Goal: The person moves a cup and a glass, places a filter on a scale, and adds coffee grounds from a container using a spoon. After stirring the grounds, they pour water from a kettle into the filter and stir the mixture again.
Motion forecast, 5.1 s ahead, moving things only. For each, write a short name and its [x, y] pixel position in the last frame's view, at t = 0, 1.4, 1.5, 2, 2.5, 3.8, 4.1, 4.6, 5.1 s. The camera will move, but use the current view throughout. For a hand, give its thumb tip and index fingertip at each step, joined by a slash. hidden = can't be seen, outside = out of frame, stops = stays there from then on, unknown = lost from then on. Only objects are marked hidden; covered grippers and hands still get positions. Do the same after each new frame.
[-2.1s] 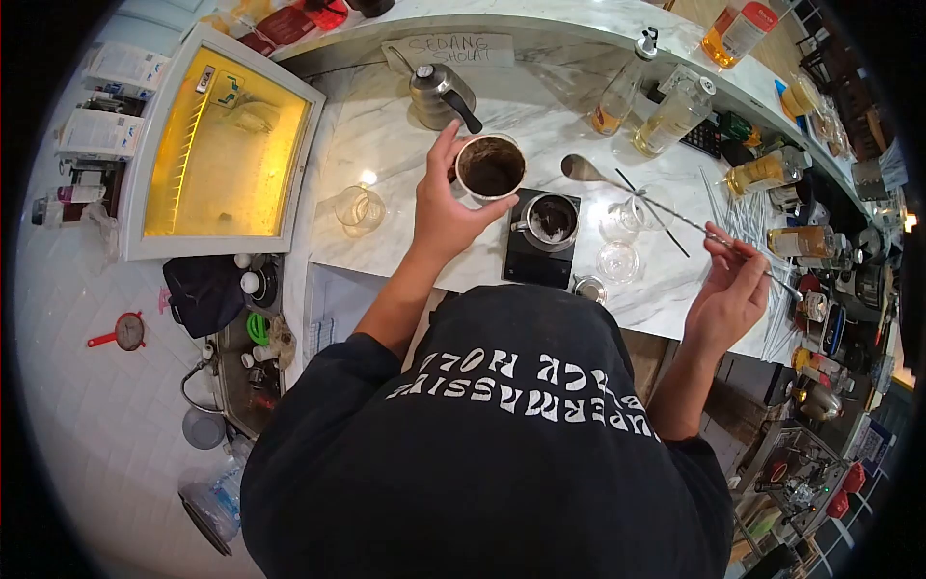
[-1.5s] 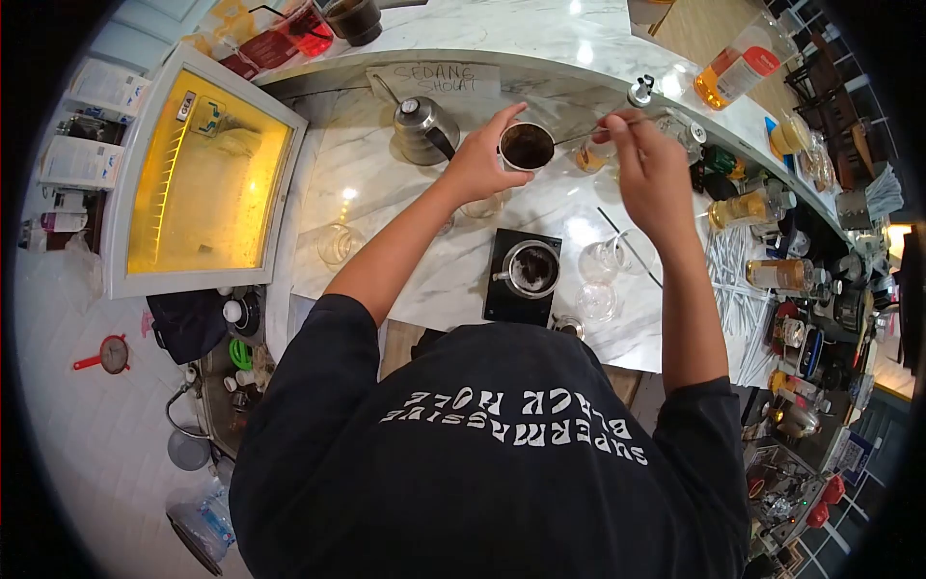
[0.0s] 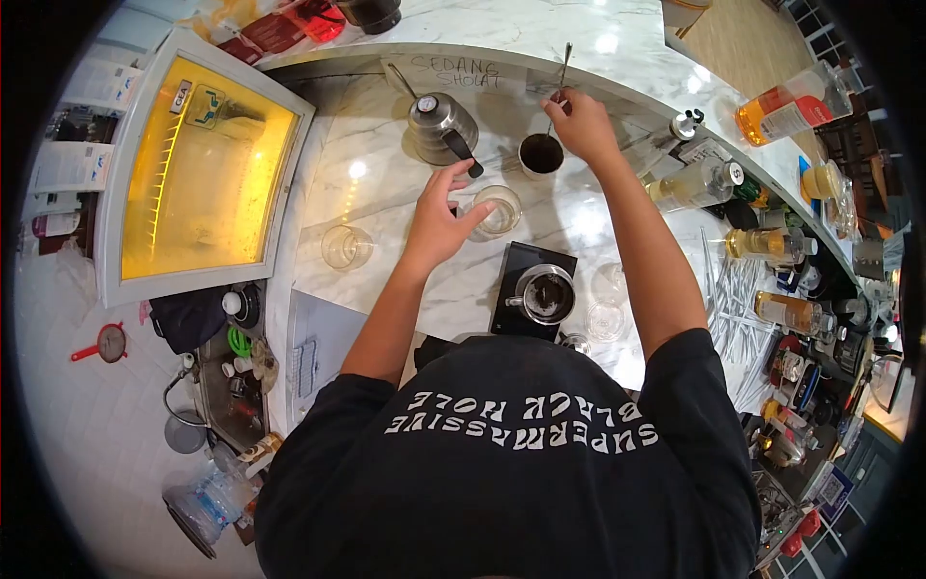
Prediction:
steel gooseneck kettle: [438, 127] [438, 127] [438, 127] [438, 127] [438, 127] [433, 129] [425, 131] [395, 142] [336, 170]
left hand: [491, 207]/[468, 163] [446, 267]/[426, 235] [449, 263]/[430, 230] [449, 257]/[430, 225] [448, 259]/[432, 228] [328, 240]/[320, 206] [323, 230]/[318, 196] [306, 222]/[301, 192] [303, 251]/[297, 221]
right hand: [542, 101]/[552, 105] [547, 110]/[551, 114] [547, 114]/[549, 118] [543, 116]/[547, 120] [545, 130]/[557, 121] [453, 131]/[473, 154] [445, 134]/[453, 160] [422, 141]/[439, 157] [390, 166]/[400, 192]

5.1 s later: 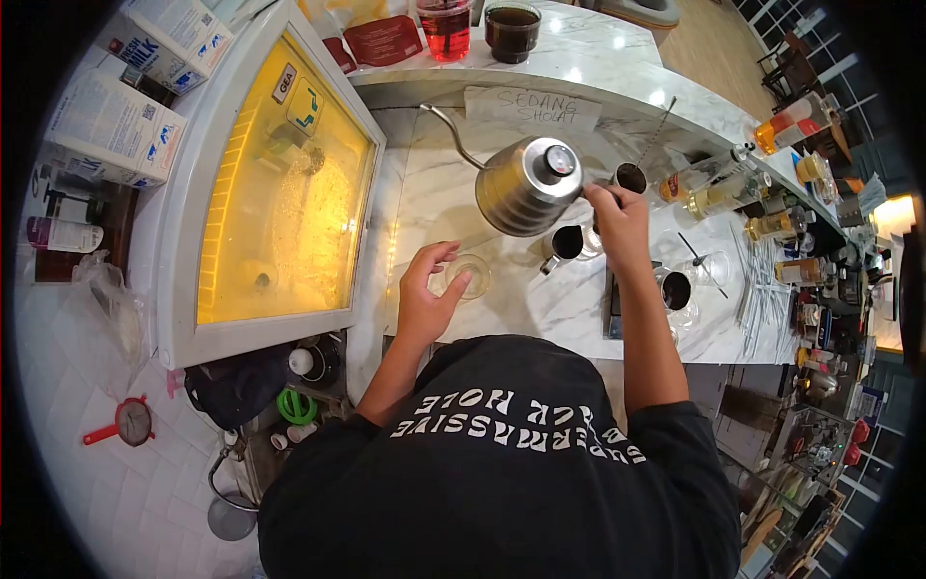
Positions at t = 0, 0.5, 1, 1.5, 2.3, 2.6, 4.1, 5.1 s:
steel gooseneck kettle: [530, 187] [665, 316] [718, 383] [723, 377] [732, 369] [729, 370] [736, 366] [737, 369]
left hand: [467, 276]/[456, 245] [539, 317]/[539, 282] [581, 329]/[584, 306] [574, 318]/[570, 298] [564, 307]/[559, 288] stops
right hand: [586, 186]/[586, 211] [718, 341]/[706, 361] [744, 408]/[740, 428] [745, 389]/[743, 408] [753, 380]/[752, 398] [750, 381]/[749, 400] [758, 378]/[756, 398] [759, 380]/[756, 400]

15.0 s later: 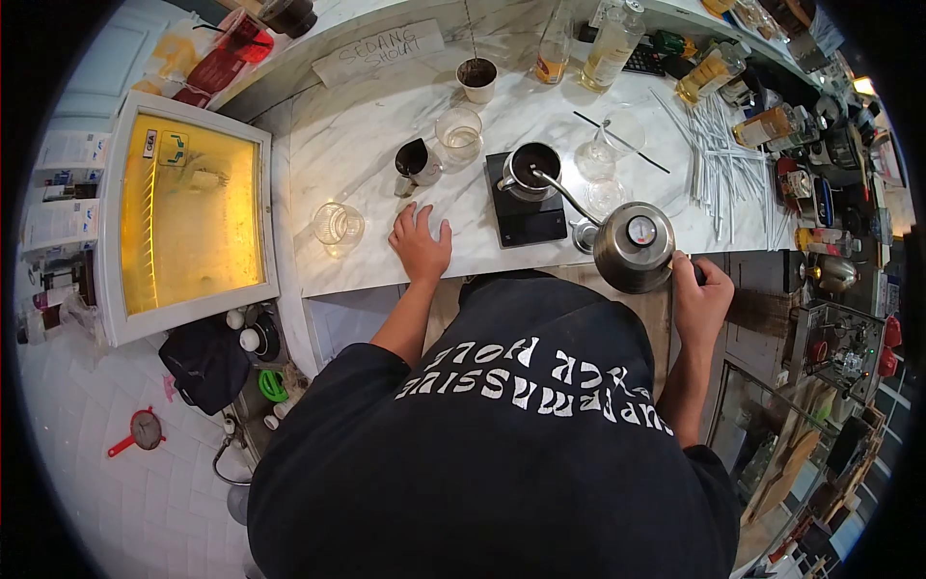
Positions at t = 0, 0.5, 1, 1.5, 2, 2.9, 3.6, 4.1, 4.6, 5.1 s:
steel gooseneck kettle: [634, 246] [643, 239] [637, 244] [645, 244] [631, 247] [631, 256] [618, 264] [621, 273] [622, 269] [612, 268]
left hand: [445, 224]/[429, 208] [445, 224]/[428, 207] [445, 224]/[429, 208] [445, 225]/[428, 209] [457, 229]/[446, 205] [462, 231]/[454, 204] [462, 232]/[454, 204] [469, 228]/[462, 197] stops
right hand: [678, 252]/[685, 279] [688, 246]/[691, 274] [681, 248]/[687, 278] [688, 248]/[693, 275] [676, 251]/[678, 282] [677, 267]/[683, 300] [667, 274]/[671, 308] [667, 286]/[670, 317] [665, 283]/[667, 314] [659, 282]/[659, 317]

